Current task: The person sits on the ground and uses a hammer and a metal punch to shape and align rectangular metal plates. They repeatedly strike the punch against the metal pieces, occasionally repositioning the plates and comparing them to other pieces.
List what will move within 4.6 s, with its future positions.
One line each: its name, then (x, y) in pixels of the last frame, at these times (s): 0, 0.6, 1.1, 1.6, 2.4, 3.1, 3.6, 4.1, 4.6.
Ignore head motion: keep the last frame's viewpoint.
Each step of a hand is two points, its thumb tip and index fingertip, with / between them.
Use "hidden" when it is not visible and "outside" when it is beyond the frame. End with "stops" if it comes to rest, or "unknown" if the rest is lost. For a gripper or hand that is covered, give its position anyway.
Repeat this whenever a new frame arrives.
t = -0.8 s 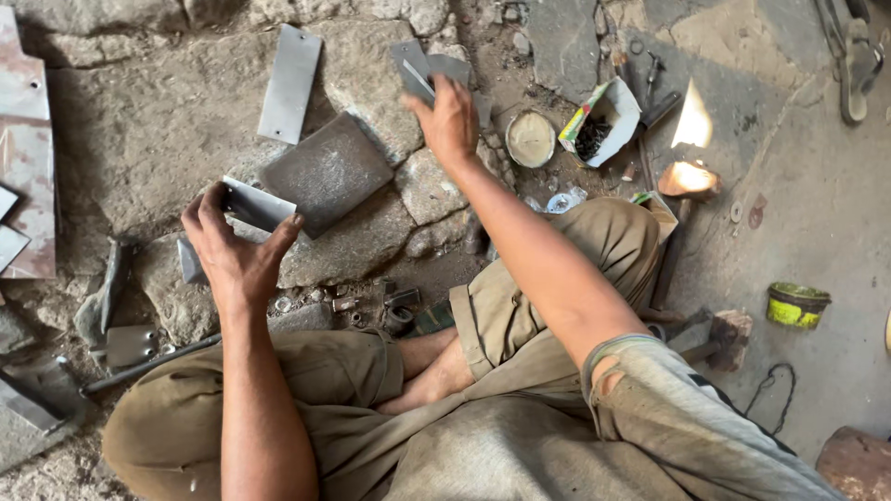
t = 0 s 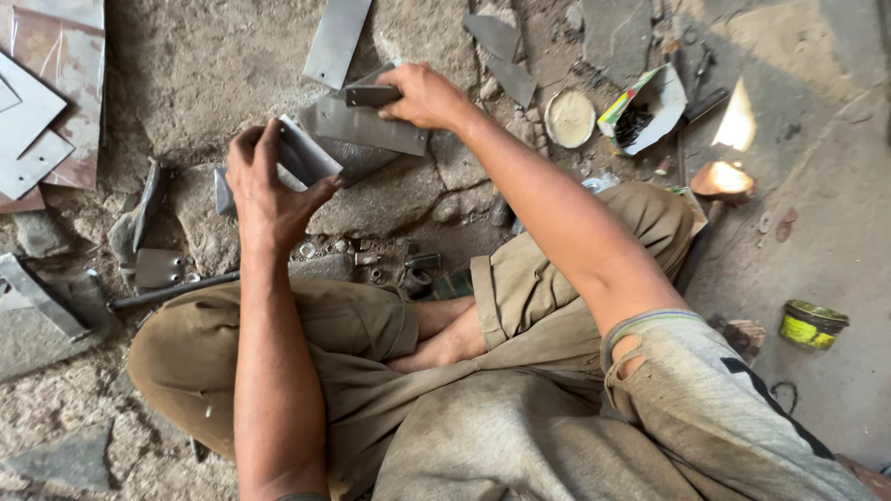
bent metal sheet piece: (305, 153) (337, 149) (343, 151) (349, 150) (348, 149) (356, 149) (359, 145) (356, 146) (254, 122)
small metal plate with two holes: (373, 96) (488, 197) (443, 151) (423, 154) (420, 157) (429, 124) (368, 110) (429, 183) (377, 129)
left hand: (337, 189)/(273, 120) (348, 191)/(326, 120) (361, 189)/(329, 121) (367, 184)/(332, 120) (367, 187)/(331, 121) (365, 181)/(334, 119) (366, 174)/(339, 119) (366, 177)/(335, 118) (282, 159)/(181, 80)
right hand: (382, 113)/(376, 100) (482, 206)/(482, 208) (441, 165)/(445, 176) (420, 161)/(420, 156) (419, 165)/(418, 161) (433, 134)/(433, 125) (374, 120)/(378, 109) (444, 201)/(430, 185) (406, 127)/(367, 103)

